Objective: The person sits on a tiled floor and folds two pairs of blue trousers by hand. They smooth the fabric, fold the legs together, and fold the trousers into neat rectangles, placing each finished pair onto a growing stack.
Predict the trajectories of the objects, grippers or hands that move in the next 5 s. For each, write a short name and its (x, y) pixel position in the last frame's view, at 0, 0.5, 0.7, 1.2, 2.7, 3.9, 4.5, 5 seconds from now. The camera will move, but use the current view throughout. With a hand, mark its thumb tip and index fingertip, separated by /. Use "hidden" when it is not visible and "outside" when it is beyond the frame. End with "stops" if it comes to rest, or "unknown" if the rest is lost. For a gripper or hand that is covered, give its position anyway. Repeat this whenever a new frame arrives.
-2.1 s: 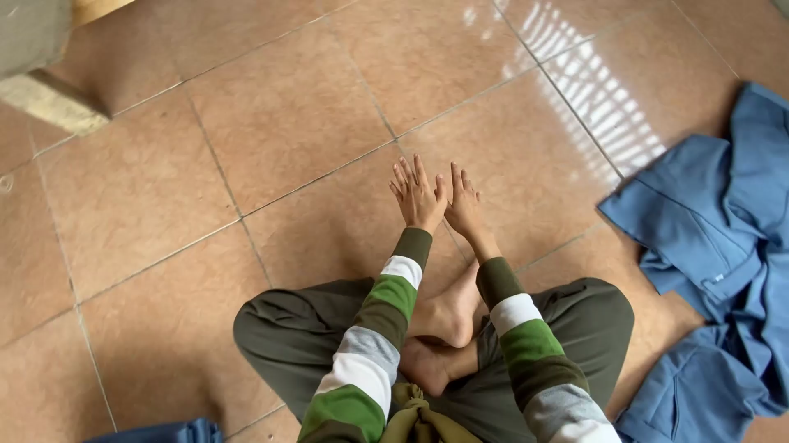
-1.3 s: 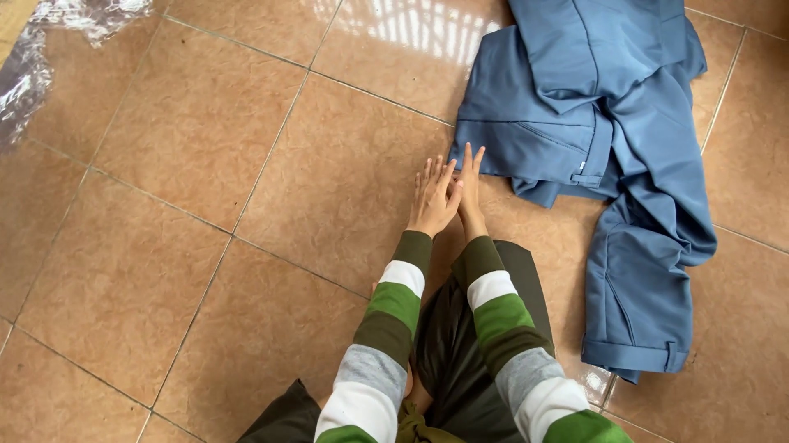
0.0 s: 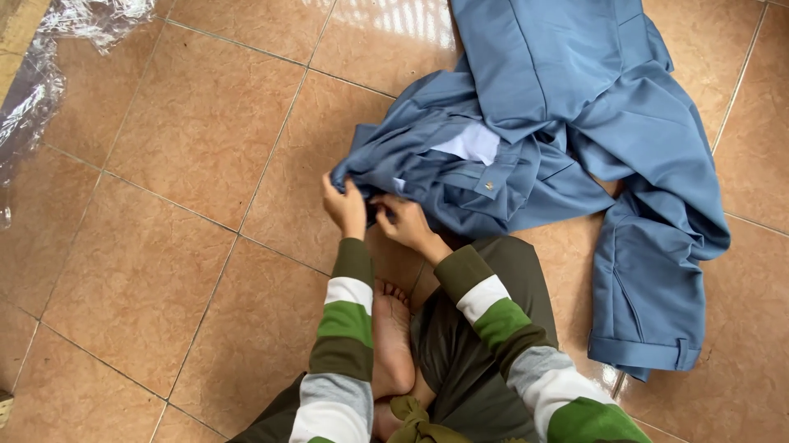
blue trousers: (450, 160) (369, 225) (371, 222) (336, 247) (155, 424) (194, 382) (227, 339) (210, 308)
left hand: (346, 180)/(335, 172) (257, 261)/(214, 273) (330, 250)/(269, 230) (288, 285)/(273, 283) (128, 381)/(116, 361) outside outside unknown
right hand: (376, 211)/(371, 204) (387, 221)/(388, 180) (385, 217)/(382, 175) (321, 275)/(330, 270) (63, 423)/(34, 421) (269, 294)/(260, 285) (321, 289)/(300, 278) unknown

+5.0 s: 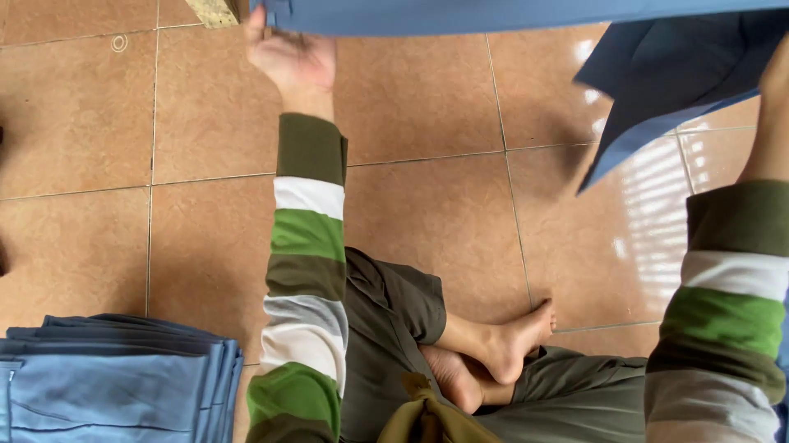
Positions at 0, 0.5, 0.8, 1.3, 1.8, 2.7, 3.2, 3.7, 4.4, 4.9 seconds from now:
blue trousers: (473, 175) (453, 146) (444, 145) (434, 149) (424, 129) (450, 137) (455, 170) (443, 167) (388, 158) (388, 161)

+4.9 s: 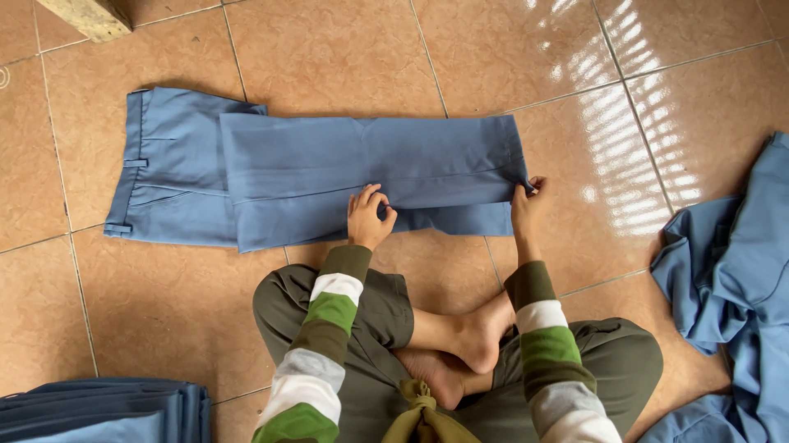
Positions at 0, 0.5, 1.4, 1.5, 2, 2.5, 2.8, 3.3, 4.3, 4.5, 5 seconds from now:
blue trousers: (327, 175) (322, 180) (346, 177) (346, 176) (348, 176) (343, 179) (320, 173) (323, 172) (400, 179) (386, 181) (384, 180)
left hand: (391, 209)/(386, 207) (392, 218)/(388, 204) (389, 200)/(366, 174) (382, 199)/(358, 172) (378, 198)/(354, 171) (376, 199)/(352, 171) (376, 197)/(352, 170) (393, 200)/(373, 173) (412, 206)/(402, 182) (403, 195)/(399, 177) (406, 203)/(401, 178)
right hand: (520, 185)/(527, 183) (471, 214)/(487, 192) (418, 202)/(426, 176) (404, 208)/(407, 183) (530, 188)/(547, 169) (537, 186)/(548, 188) (466, 184)/(490, 159) (458, 194)/(466, 169) (479, 184)/(493, 169) (418, 195)/(430, 176) (437, 197)/(447, 173)

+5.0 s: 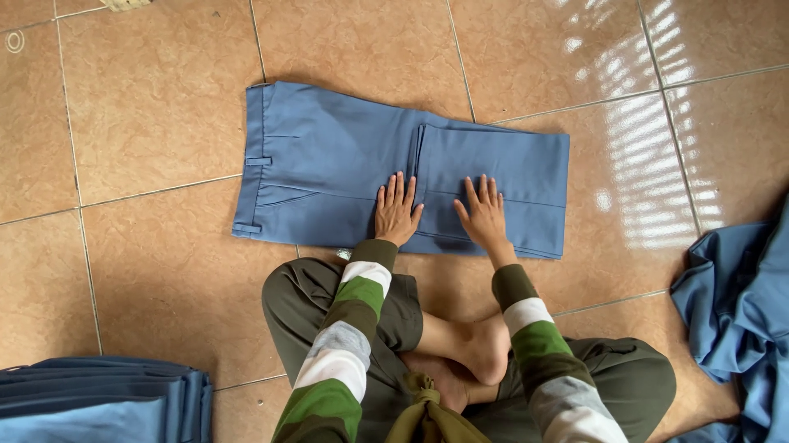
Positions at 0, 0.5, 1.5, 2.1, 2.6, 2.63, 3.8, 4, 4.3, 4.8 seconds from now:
blue trousers: (401, 178) (403, 177) (409, 190) (472, 186) (435, 181) (436, 181) (452, 174) (459, 167) (461, 173) (462, 174)
left hand: (422, 203)/(418, 177) (417, 204)/(424, 179) (408, 198)/(410, 181) (375, 198)/(368, 184) (350, 172)/(347, 179) (354, 172)/(350, 179) (391, 190)/(369, 158) (419, 204)/(409, 171) (434, 212)/(429, 182) (408, 202)/(394, 180)
right hand: (455, 200)/(467, 176) (548, 209)/(573, 193) (468, 204)/(491, 182) (536, 186)/(558, 172) (364, 198)/(372, 171) (359, 207)/(366, 175) (467, 202)/(500, 189) (453, 209)/(491, 214) (435, 205)/(452, 192) (497, 205)/(525, 186)

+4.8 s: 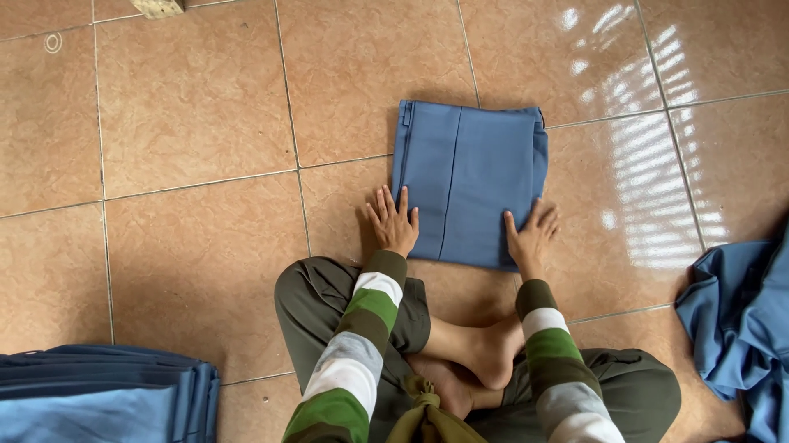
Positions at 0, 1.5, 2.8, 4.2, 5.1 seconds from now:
blue trousers: (470, 182) (479, 191) (472, 193) (213, 216) outside
left hand: (416, 208)/(404, 186) (415, 203)/(407, 181) (439, 195)/(428, 168) (123, 294)/(113, 274) outside
right hand: (503, 213)/(530, 197) (427, 211)/(435, 185) (509, 208)/(533, 187) (246, 192)/(281, 159) outside/(32, 438)

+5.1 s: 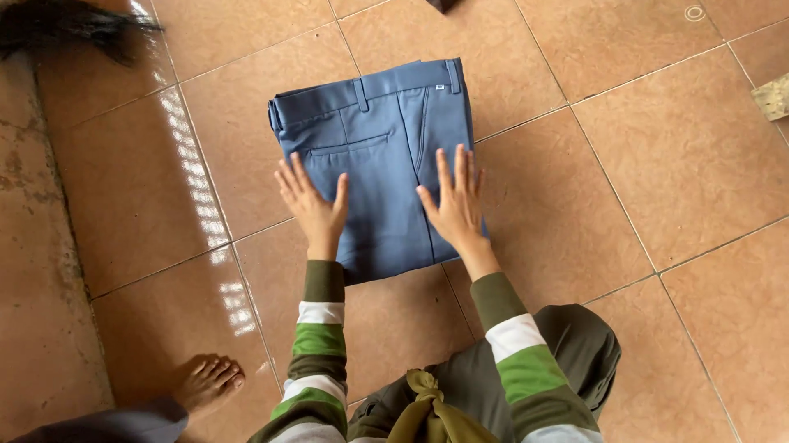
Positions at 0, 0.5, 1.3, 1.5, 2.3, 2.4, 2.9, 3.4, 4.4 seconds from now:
left hand: (346, 179)/(295, 158) (357, 179)/(324, 157) (347, 190)/(314, 168) (351, 184)/(312, 169) (711, 386)/(708, 333) (717, 431)/(720, 381) outside outside outside
right hand: (419, 188)/(439, 151) (436, 198)/(455, 167) (438, 198)/(458, 168) (466, 203)/(493, 178) (694, 390)/(761, 406) (709, 437)/outside outside outside outside

